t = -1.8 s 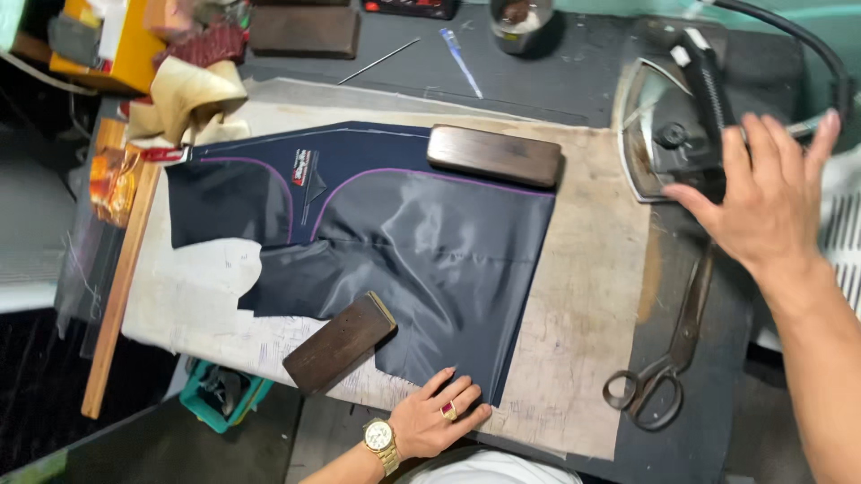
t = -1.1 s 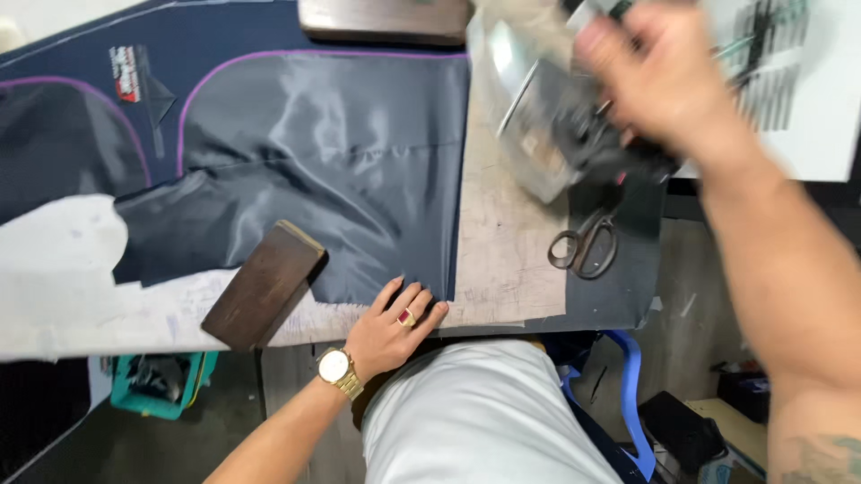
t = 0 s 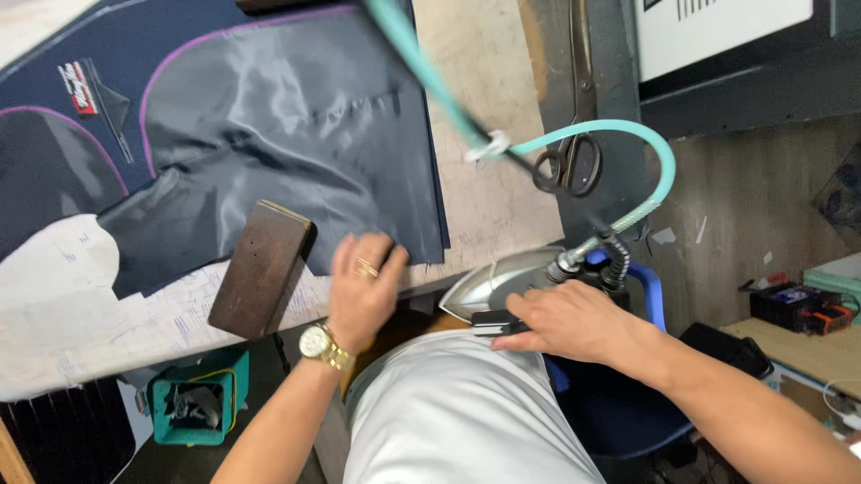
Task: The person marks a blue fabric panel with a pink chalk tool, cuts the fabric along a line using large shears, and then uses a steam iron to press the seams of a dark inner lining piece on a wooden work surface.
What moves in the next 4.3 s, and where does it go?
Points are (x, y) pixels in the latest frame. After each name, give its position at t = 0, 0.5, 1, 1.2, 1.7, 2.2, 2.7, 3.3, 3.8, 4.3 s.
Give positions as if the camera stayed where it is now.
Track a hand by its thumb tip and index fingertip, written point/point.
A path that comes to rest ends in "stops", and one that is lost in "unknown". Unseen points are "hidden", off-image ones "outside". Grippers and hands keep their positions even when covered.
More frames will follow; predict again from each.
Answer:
navy jacket panel with satin lining: (229, 141) (229, 141) (229, 141) (229, 141) (229, 141) (252, 139) outside (194, 195) (188, 185) (164, 198)
steam iron with black handle: (525, 289) (588, 173) outside outside stops
dark brown rectangular weight block: (262, 269) (262, 269) (193, 318) (103, 346) (85, 345) (67, 345) stops
glossy brown rectangular weight block: (289, 4) (289, 4) (289, 4) (289, 4) outside outside stops
left hand: (396, 269)/(405, 258) (354, 259)/(355, 234) (226, 315)/(171, 315) (145, 330)/(76, 331) (36, 210)/(7, 184) (49, 81)/(37, 57) outside (40, 303)/(24, 284) (218, 237)/(205, 209) (168, 238)/(173, 217)
right hand: (500, 351)/(530, 319) (576, 142)/(585, 122) outside outside outside outside outside (385, 262)/(387, 241) (373, 96)/(381, 82) (299, 206)/(297, 199)

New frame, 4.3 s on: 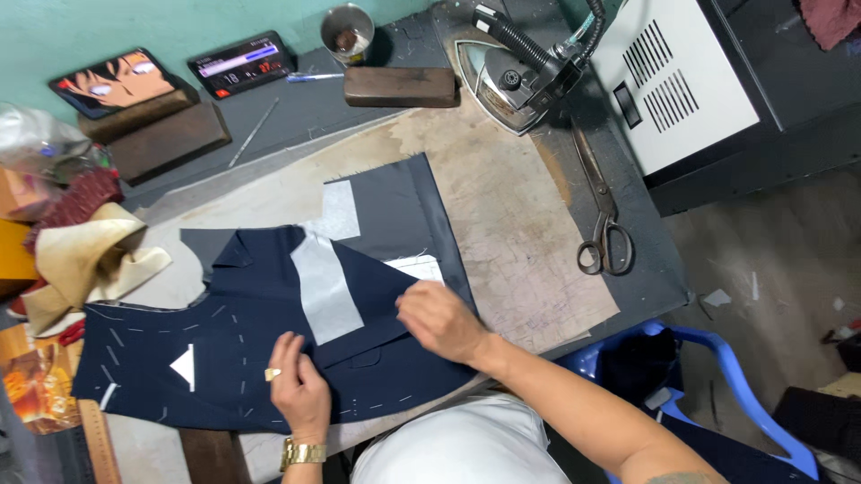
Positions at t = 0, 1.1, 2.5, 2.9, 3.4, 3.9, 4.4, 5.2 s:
steam iron with black handle: (515, 78) (512, 76) (513, 253) (514, 219) (500, 235) (508, 200) (475, 171) (465, 178)
left hand: (296, 354)/(300, 336) (387, 195)/(387, 176) (437, 254)/(417, 260) (434, 237)/(414, 240) (428, 235)/(414, 236) (424, 211)/(407, 210) (397, 183)/(393, 190) (404, 162)/(393, 174)
right hand: (400, 313)/(399, 308) (531, 97)/(520, 73) (483, 261)/(498, 246) (496, 213)/(510, 213) (467, 242)/(488, 238) (487, 205)/(503, 205) (443, 154)/(469, 157) (432, 162)/(462, 169)

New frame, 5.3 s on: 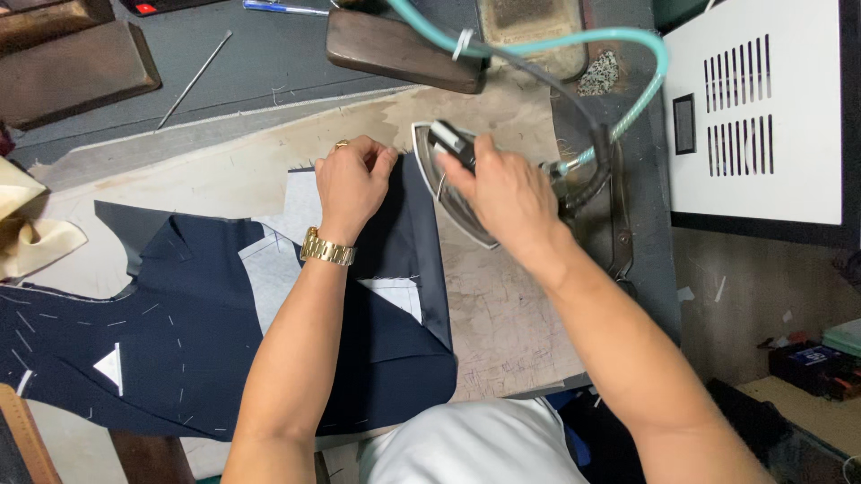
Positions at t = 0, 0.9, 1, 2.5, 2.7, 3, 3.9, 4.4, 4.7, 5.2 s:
navy jacket panel with satin lining: (246, 312) (254, 321) (257, 324) (288, 408) (374, 409) (301, 393) (266, 291) stops
steam iron with black handle: (478, 181) (577, 179) (563, 202) stops
left hand: (392, 152)/(383, 162) (312, 345)/(267, 336) (297, 354)/(256, 347) outside/(112, 458) outside (104, 383)/(109, 377) (313, 350)/(305, 322) (315, 349)/(307, 317) (315, 348)/(306, 316) (327, 366)/(315, 332)
right hand: (437, 163)/(477, 170) (568, 233)/(579, 197) (572, 235)/(576, 209) outside unknown

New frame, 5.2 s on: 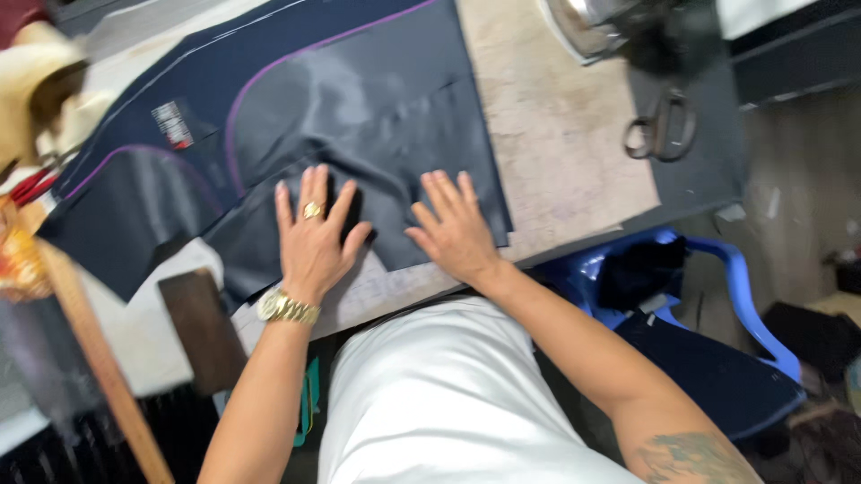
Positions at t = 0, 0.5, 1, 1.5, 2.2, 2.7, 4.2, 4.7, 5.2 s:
navy jacket panel with satin lining: (296, 148) (296, 148) (296, 148) (296, 148) (296, 148) (296, 148) (296, 148) (323, 148) outside
left hand: (369, 223)/(353, 183) (374, 230)/(360, 191) (368, 233)/(357, 193) (365, 224)/(350, 185) (369, 225)/(341, 199) (370, 224)/(340, 199) (162, 192)/(141, 164) (133, 123)/(115, 101) outside
right hand: (404, 228)/(414, 202) (486, 281)/(489, 271) (584, 190)/(577, 184) (487, 242)/(484, 230) (545, 205)/(543, 199) (564, 197)/(561, 191) (487, 58)/(482, 58) outside outside

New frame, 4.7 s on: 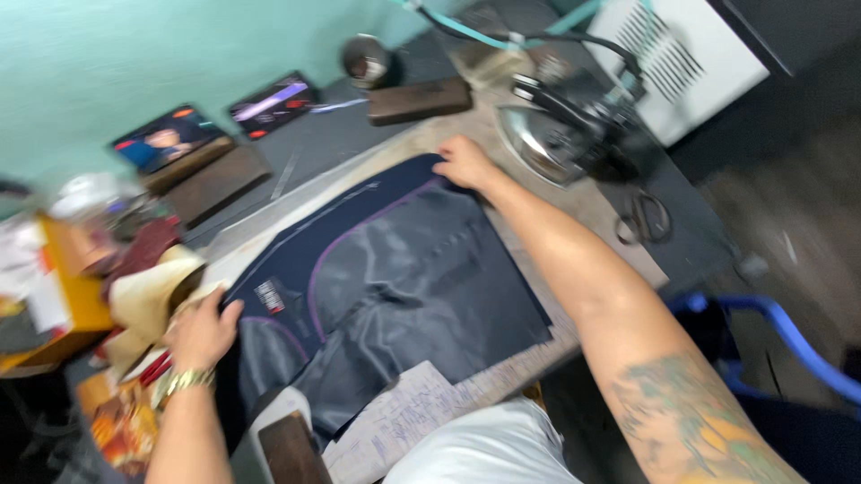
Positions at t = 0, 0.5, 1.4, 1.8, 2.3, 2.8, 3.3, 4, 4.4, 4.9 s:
navy jacket panel with satin lining: (377, 289) (312, 211) (351, 312) (342, 303) stops
left hand: (239, 302)/(224, 289) (108, 332)/(104, 332) (420, 318)/(413, 310) (399, 321)/(380, 332) (457, 258)/(454, 262) (464, 262)/(460, 266) (479, 256)/(460, 269) (469, 262)/(463, 260) stops
right hand: (436, 168)/(447, 158) (466, 90)/(465, 64) (446, 198)/(449, 183) (449, 329)/(446, 325) (508, 296)/(500, 287) (497, 277)/(491, 265) (550, 156)/(558, 151) (519, 249)/(517, 239) (480, 289)/(481, 263) (479, 289)/(480, 266)

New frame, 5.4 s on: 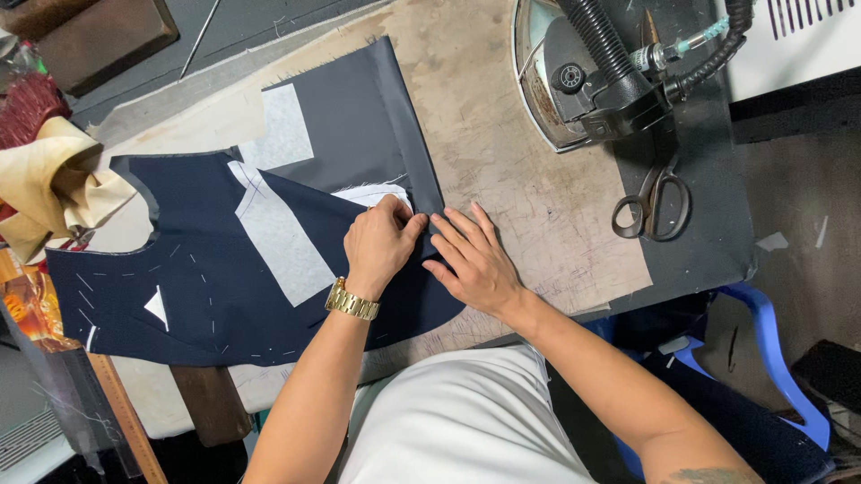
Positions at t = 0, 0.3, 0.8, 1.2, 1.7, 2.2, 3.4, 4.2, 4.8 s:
steam iron with black handle: (579, 74) (579, 74) (579, 74) (579, 74) (579, 74) (579, 74) (513, 231) (523, 237) (522, 190)
left hand: (424, 219)/(407, 223) (423, 218)/(407, 220) (423, 222)/(422, 208) (421, 224)/(419, 207) (423, 223)/(424, 208) (423, 223)/(422, 208) (422, 224)/(423, 210) (410, 188)/(402, 162) (409, 189)/(402, 161)
right hand: (421, 261)/(431, 236) (421, 260)/(431, 236) (422, 260)/(432, 237) (546, 91)/(577, 54) (440, 261)/(444, 241) (420, 270)/(427, 245) (473, 232)/(514, 217) (487, 244)/(530, 242) (482, 168)/(527, 179)

